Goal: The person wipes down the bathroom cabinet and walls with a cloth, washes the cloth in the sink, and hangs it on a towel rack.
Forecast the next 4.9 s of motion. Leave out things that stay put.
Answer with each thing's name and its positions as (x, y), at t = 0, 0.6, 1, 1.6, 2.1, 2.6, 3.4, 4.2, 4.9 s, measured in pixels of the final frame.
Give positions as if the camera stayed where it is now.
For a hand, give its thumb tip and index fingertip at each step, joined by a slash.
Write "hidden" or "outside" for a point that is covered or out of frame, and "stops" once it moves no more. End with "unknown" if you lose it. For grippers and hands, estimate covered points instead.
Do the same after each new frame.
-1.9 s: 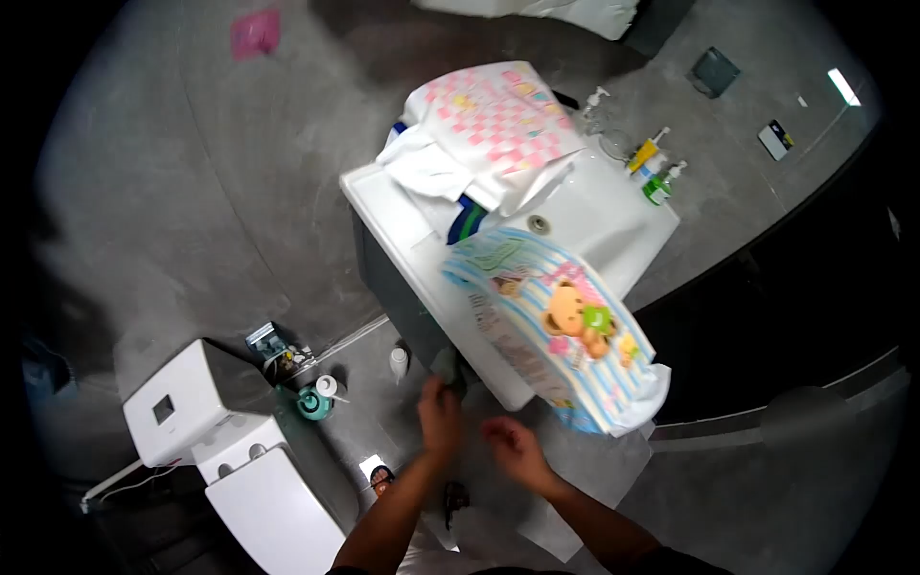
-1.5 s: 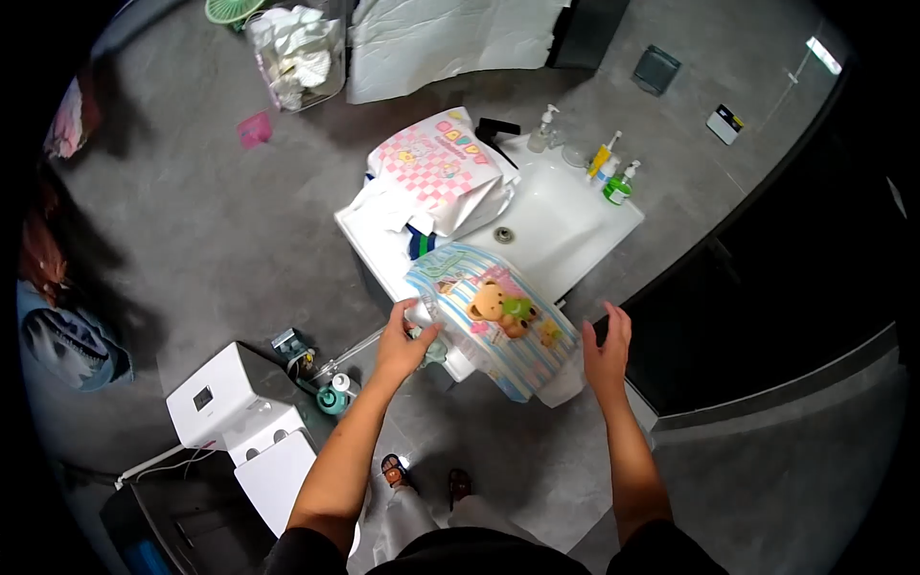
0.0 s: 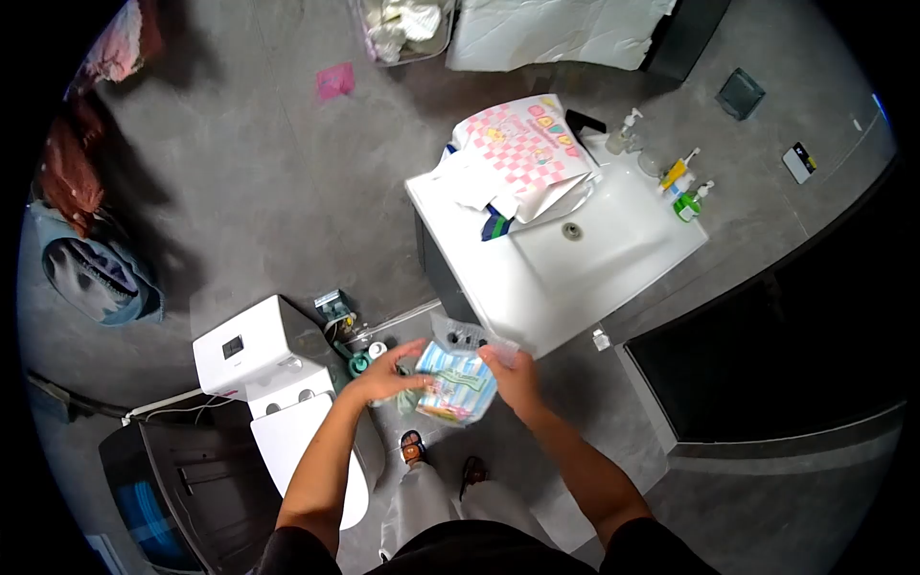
light green cleaning cloth: (404, 395) (412, 313) (438, 303) (395, 292) (265, 87) outside (227, 147) (344, 143) (374, 100)
blue striped teddy bear tissue pack: (460, 378) (443, 326) (443, 323) (430, 320) stops
left hand: (431, 384)/(425, 342) (444, 294)/(443, 292) (455, 286)/(448, 284) (387, 268)/(400, 273) (237, 176)/(226, 154) (216, 159)/(208, 130) (210, 256)/(209, 236) (248, 246)/(251, 225) (282, 215)/(288, 200)
right hand: (483, 353)/(483, 352) (465, 309)/(477, 306) (467, 307)/(480, 309) (377, 321)/(404, 289) (284, 112)/(273, 90) (236, 41)/(236, 2) (241, 184)/(217, 156) (330, 173)/(339, 134) (341, 131)/(372, 97)

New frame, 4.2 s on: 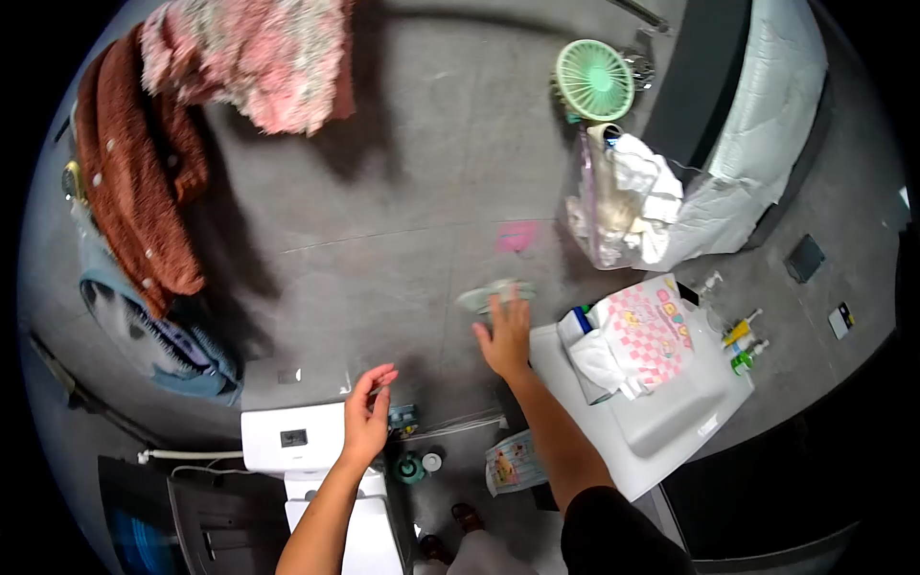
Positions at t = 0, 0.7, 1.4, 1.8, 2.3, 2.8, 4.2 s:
light green cleaning cloth: (494, 296) (537, 262) (527, 304) (484, 338) (489, 357) (431, 355) (395, 410)
left hand: (386, 390)/(391, 368) (430, 367)/(436, 350) (411, 406)/(415, 395) (421, 420)/(424, 409) (429, 428)/(431, 417) (412, 439)/(412, 430) (397, 453)/(397, 445)
right hand: (471, 321)/(492, 286) (497, 285)/(536, 259) (495, 317)/(528, 301) (463, 357)/(480, 335) (455, 361)/(485, 354) (416, 372)/(425, 359) (405, 422)/(395, 413)

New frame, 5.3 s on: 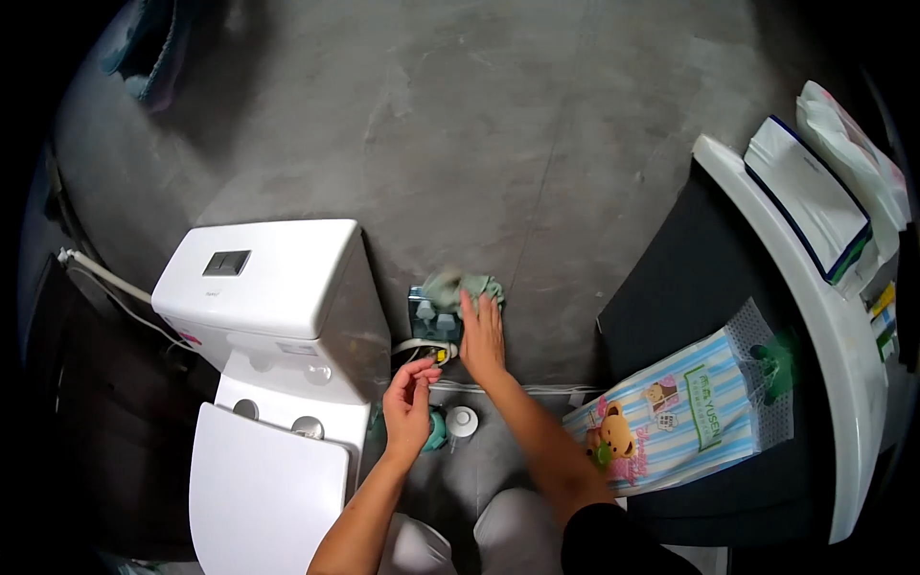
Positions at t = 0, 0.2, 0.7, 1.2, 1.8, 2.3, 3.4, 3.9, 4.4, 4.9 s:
light green cleaning cloth: (461, 289) (527, 242) (510, 275) (545, 267) (591, 258) (502, 314) (487, 351) (541, 342) (537, 363) (496, 363)
left hand: (424, 376)/(431, 363) (433, 364)/(442, 350) (458, 354)/(466, 341) (456, 357)/(462, 345) (474, 367)/(482, 357) (456, 380)/(463, 369) (466, 380)/(472, 370) (470, 378)/(477, 369) (462, 382)/(469, 375) (463, 383)/(468, 377)
right hand: (468, 328)/(464, 297) (512, 272)/(535, 240) (486, 300)/(495, 270) (508, 280)/(541, 258) (558, 274)/(590, 264) (522, 302)/(500, 293) (491, 349)/(490, 347) (528, 340)/(546, 344) (541, 358)/(547, 363) (506, 361)/(500, 353)

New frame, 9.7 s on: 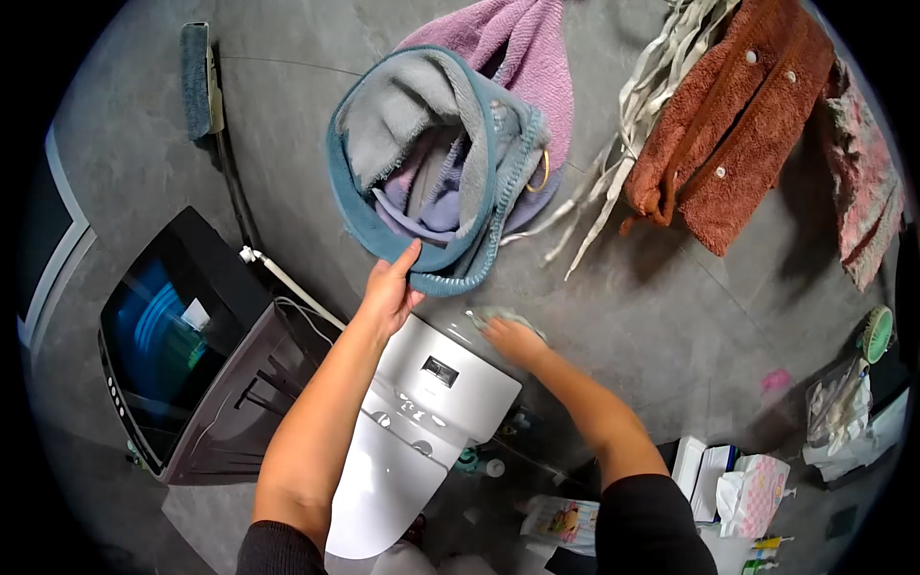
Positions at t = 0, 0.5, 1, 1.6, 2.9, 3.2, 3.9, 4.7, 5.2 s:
light green cleaning cloth: (506, 322) (536, 342) (522, 336) (626, 313) (631, 191) hidden hidden (698, 395) (790, 301)
blue and gray toilet seat cover: (436, 170) (437, 190) (434, 204) (432, 360) (438, 284) (486, 188) (487, 158) (473, 143) (473, 143)
pink and purple toilet seat cover: (510, 86) (518, 183) stops
left hand: (414, 242)/(414, 247) (423, 261)/(426, 263) (435, 297)/(444, 319) (469, 316)/(427, 318) (492, 13)/(502, 12) outside outside (621, 384)/(666, 361) (742, 396)/(770, 383)
right hand: (496, 344)/(485, 327) (516, 361)/(508, 354) (500, 272)/(501, 267) (538, 345)/(546, 321) (596, 33)/(604, 30) outside outside (709, 361)/(712, 352) (772, 313)/(794, 280)

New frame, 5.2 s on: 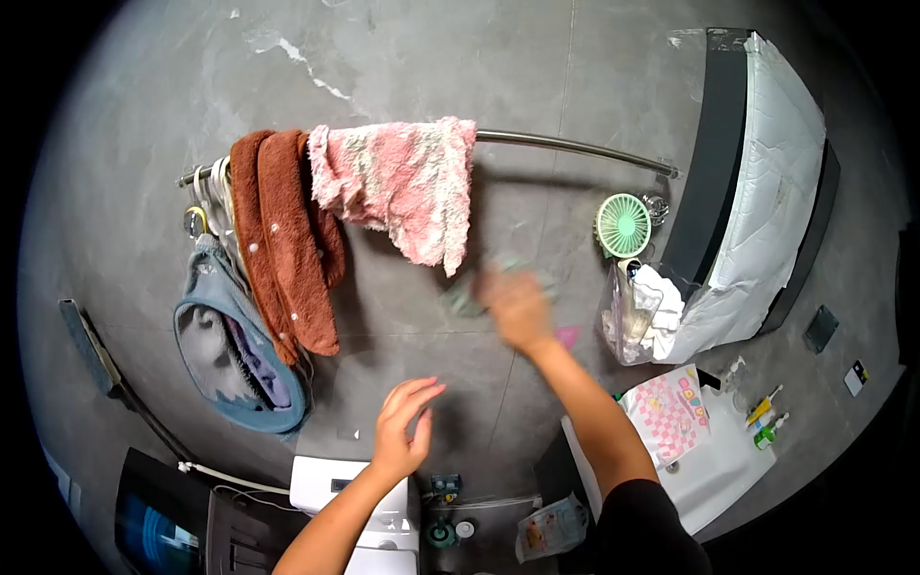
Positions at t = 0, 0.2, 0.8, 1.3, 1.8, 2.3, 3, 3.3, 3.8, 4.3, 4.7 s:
light green cleaning cloth: (496, 289) (518, 253) (459, 382) (437, 407) (413, 422) (408, 432) (464, 469) (507, 534) (665, 522) (692, 474) (692, 481)
pink checkered tissue pack: (668, 414) (668, 414) (668, 414) (668, 414) (668, 414) (668, 414) (668, 414) (668, 414) (668, 414) (668, 417) (671, 442)
left hand: (426, 412)/(440, 390) (440, 400)/(454, 379) (417, 433)/(426, 416) (379, 472)/(384, 456) (380, 500)/(385, 488) (383, 507)/(390, 496) (412, 535)/(419, 531) (477, 542)/(484, 536) (636, 478)/(639, 457) (649, 407)/(623, 388) (676, 395)/(655, 396)
right hand: (491, 308)/(479, 276) (496, 274)/(500, 236) (460, 403)/(429, 402) (440, 419)/(408, 418) (412, 442)/(390, 436) (404, 447)/(387, 443) (466, 463)/(458, 461) (513, 517)/(511, 511) (678, 487)/(674, 485) (708, 439)/(689, 447) (703, 447)/(694, 444)

